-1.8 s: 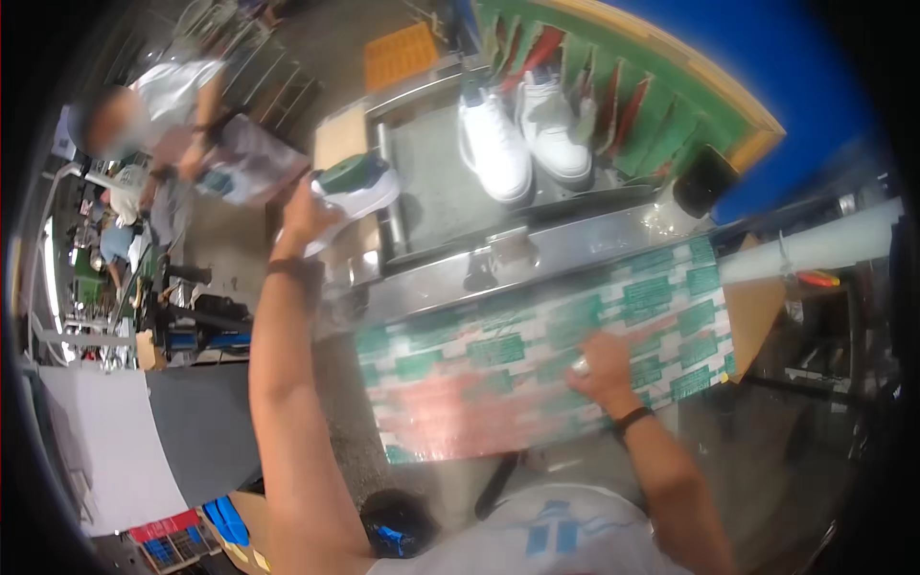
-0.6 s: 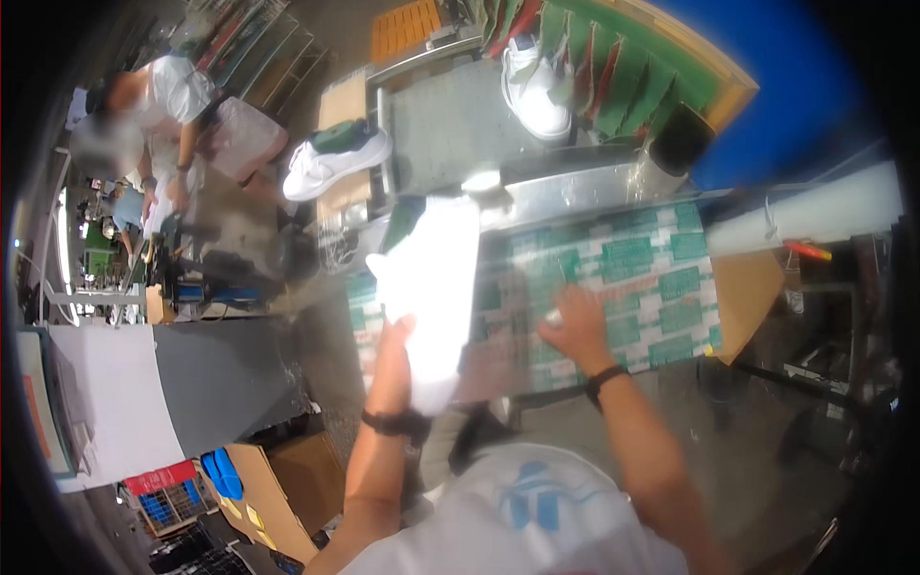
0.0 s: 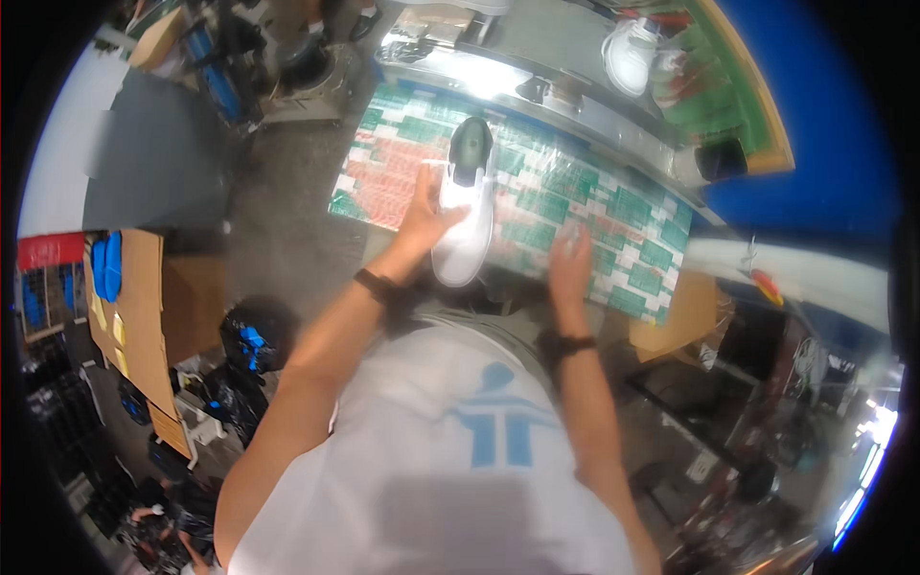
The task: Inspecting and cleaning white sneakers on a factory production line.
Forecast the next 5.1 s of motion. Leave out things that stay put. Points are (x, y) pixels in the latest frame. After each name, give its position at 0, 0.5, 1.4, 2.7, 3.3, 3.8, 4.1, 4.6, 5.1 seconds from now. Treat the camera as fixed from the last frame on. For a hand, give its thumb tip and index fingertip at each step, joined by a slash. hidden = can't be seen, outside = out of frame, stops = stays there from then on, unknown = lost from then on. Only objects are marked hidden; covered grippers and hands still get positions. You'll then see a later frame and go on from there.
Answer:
small white-handled hand tool: (572, 233) (475, 245) (458, 246) (494, 267) (508, 287) (459, 249) (477, 287) (475, 268) (478, 287)
left hand: (468, 207)/(432, 166) (460, 175)/(468, 161) (455, 155)/(463, 104) (477, 176)/(478, 125) stops
right hand: (554, 240)/(584, 224) (460, 268)/(484, 208) (447, 253)/(460, 191) (482, 270)/(500, 210) (486, 300)/(498, 243) (430, 257)/(453, 203) (450, 295)/(461, 238) (465, 275)/(483, 217) (460, 292)/(476, 235)

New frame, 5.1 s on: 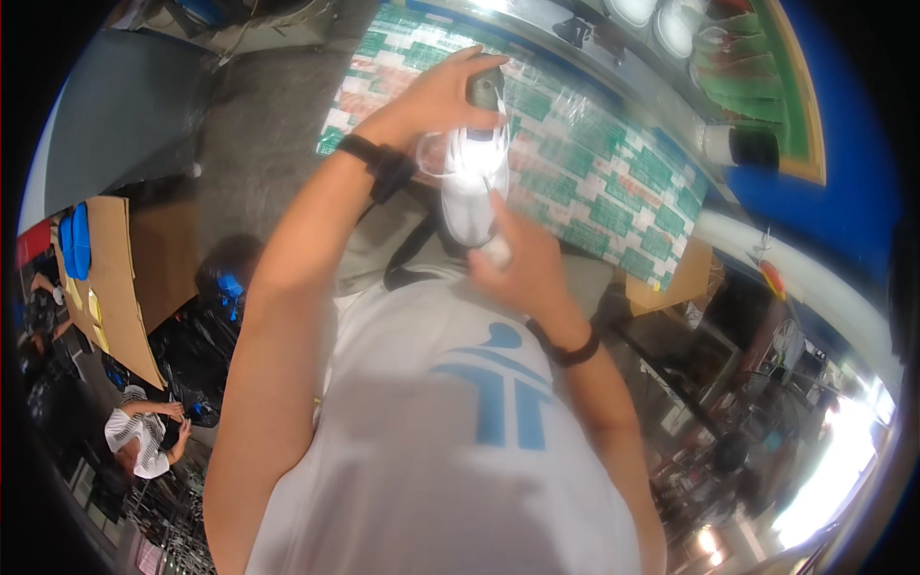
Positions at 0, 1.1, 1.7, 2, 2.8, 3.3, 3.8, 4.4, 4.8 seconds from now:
white sneaker on green last: (474, 162) (474, 162) (469, 159) (448, 139) outside outside outside outside hidden
white sneaker on green last: (631, 10) (631, 10) (631, 10) (631, 10) (631, 10) outside (761, 43) (492, 152) (492, 161)
small white-handled hand tool: (497, 250) (496, 251) (487, 241) (479, 199) (550, 181) (543, 190) (545, 179) (563, 169) (516, 209)
left hand: (499, 122)/(505, 59) (499, 123)/(504, 60) (489, 123)/(500, 59) (426, 116)/(406, 77) outside (640, 2)/outside outside (479, 166)/(448, 113) (465, 119)/(441, 76)
right hand: (476, 255)/(498, 191) (477, 252)/(506, 189) (465, 247)/(482, 189) (469, 201)/(496, 156) (542, 177)/(563, 159) (533, 186)/(552, 172) (534, 177)/(554, 173) (554, 162)/(572, 153) (497, 218)/(536, 169)

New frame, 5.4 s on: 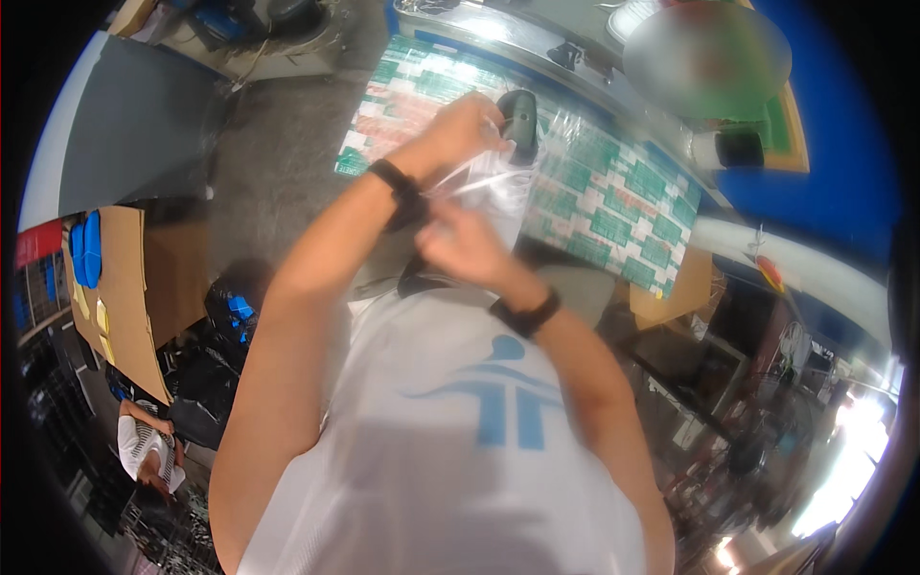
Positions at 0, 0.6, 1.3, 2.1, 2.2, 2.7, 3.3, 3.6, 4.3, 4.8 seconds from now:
small white-handled hand tool: (436, 230) (535, 229) (553, 268) (520, 249) (521, 256) (535, 240) (524, 252) (497, 233) (527, 281) (489, 245)
left hand: (502, 142)/(496, 124) (532, 154)/(524, 90) (524, 150)/(519, 88) (530, 155)/(526, 91) (527, 155)/(521, 91) (532, 159)/(525, 94) stops
right hand: (431, 237)/(434, 206) (517, 231)/(544, 175) (534, 273)/(559, 226) (504, 259)/(535, 205) (505, 260)/(537, 206) (515, 242)/(544, 190) (502, 259)/(532, 195) (469, 237)/(502, 187) (503, 286)/(521, 226) (471, 250)/(504, 194)

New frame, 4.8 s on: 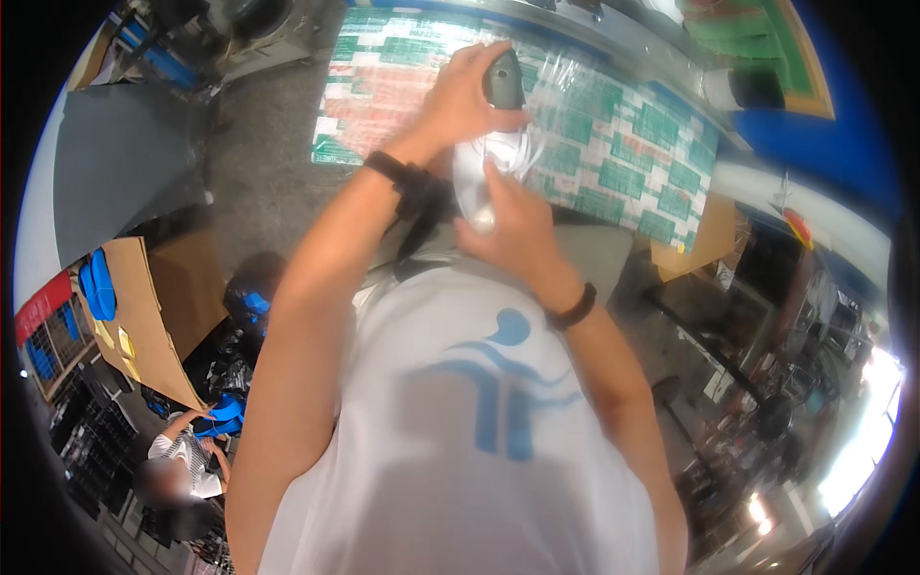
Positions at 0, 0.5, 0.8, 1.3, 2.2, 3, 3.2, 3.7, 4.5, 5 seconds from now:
white sneaker on green last: (492, 144) (487, 149) (486, 146) (450, 143) outside outside outside outside hidden hidden
white sneaker on green last: hidden hidden hidden outside outside outside outside (471, 125) (475, 126) (466, 120)
small white-handled hand tool: (483, 217) (531, 219) (520, 225) (529, 199) (539, 162) (534, 161) (534, 155) (547, 171) (543, 142) (566, 177)
left hand: (522, 119)/(505, 46) (517, 118)/(502, 46) (516, 120)/(500, 47) (434, 117)/(415, 85) outside outside (506, 7)/outside (448, 128)/(425, 111) (467, 123)/(469, 135) (468, 83)/(485, 84)
right hand: (465, 224)/(491, 159) (506, 225)/(529, 165) (500, 229)/(524, 167) (487, 197)/(499, 163) (526, 162)/(544, 143) (521, 162)/(543, 150) (522, 157)/(543, 145) (523, 167)/(537, 141) (585, 121)/(531, 127) (595, 150)/(561, 144)

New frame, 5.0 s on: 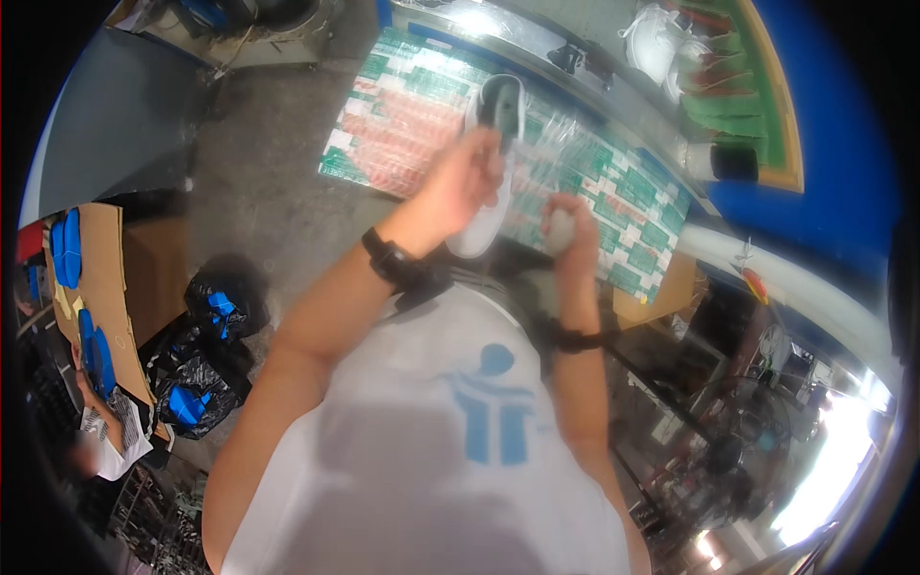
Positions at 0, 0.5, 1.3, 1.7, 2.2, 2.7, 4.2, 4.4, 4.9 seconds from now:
small white-handled hand tool: (559, 229) (478, 221) (510, 224) (507, 227) (553, 234) (484, 227) (490, 281) (502, 276) (501, 239)
left hand: (500, 132)/(512, 136) (456, 86)/(448, 44) (496, 141)/(504, 78) (510, 143)/(509, 77) stops
right hand: (590, 208)/(559, 199) (468, 222)/(498, 160) (480, 232)/(496, 186) (489, 229)/(520, 173) (530, 229)/(567, 193) (463, 230)/(496, 169) (476, 281)/(511, 217) (478, 277)/(513, 212) (477, 242)/(511, 188)

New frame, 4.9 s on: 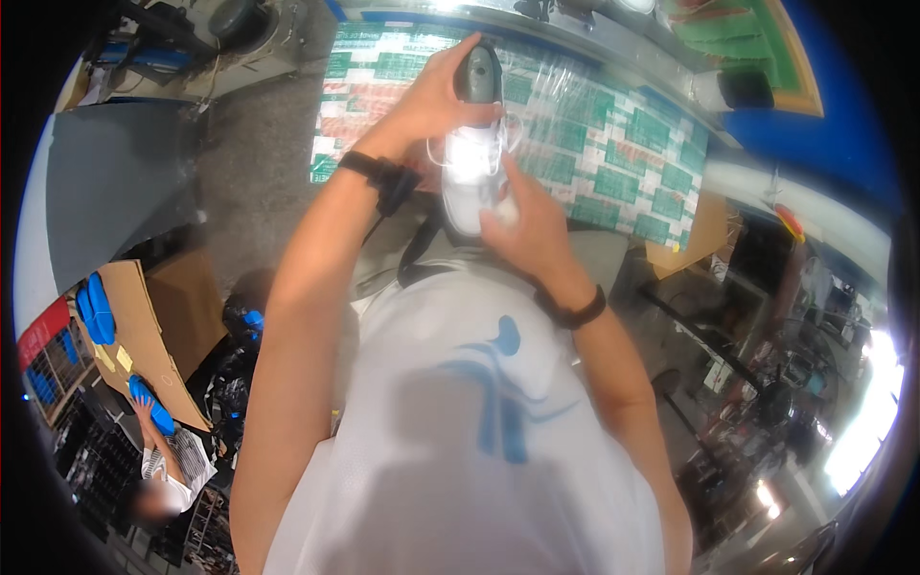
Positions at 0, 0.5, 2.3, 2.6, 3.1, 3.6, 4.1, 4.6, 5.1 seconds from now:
white sneaker on green last: (473, 144) (471, 144) outside outside outside outside hidden hidden hidden
white sneaker on green last: outside outside outside outside outside outside (464, 125) (465, 150) (453, 151)
small white-handled hand tool: (505, 211) (497, 213) (561, 163) (563, 162) (560, 171) (558, 169) (569, 150) (488, 225) (469, 185)
left hand: (495, 113)/(475, 38) (496, 112)/(474, 38) outside outside outside outside (468, 141)/(436, 102) (377, 91)/(337, 73) (462, 115)/(467, 67)
right hand: (480, 219)/(505, 155) (479, 224)/(504, 156) (550, 161)/(569, 136) (555, 160)/(571, 145) (548, 166)/(567, 153) (547, 166)/(566, 154) (556, 148)/(572, 141) (471, 226)/(495, 159) (440, 199)/(459, 136)

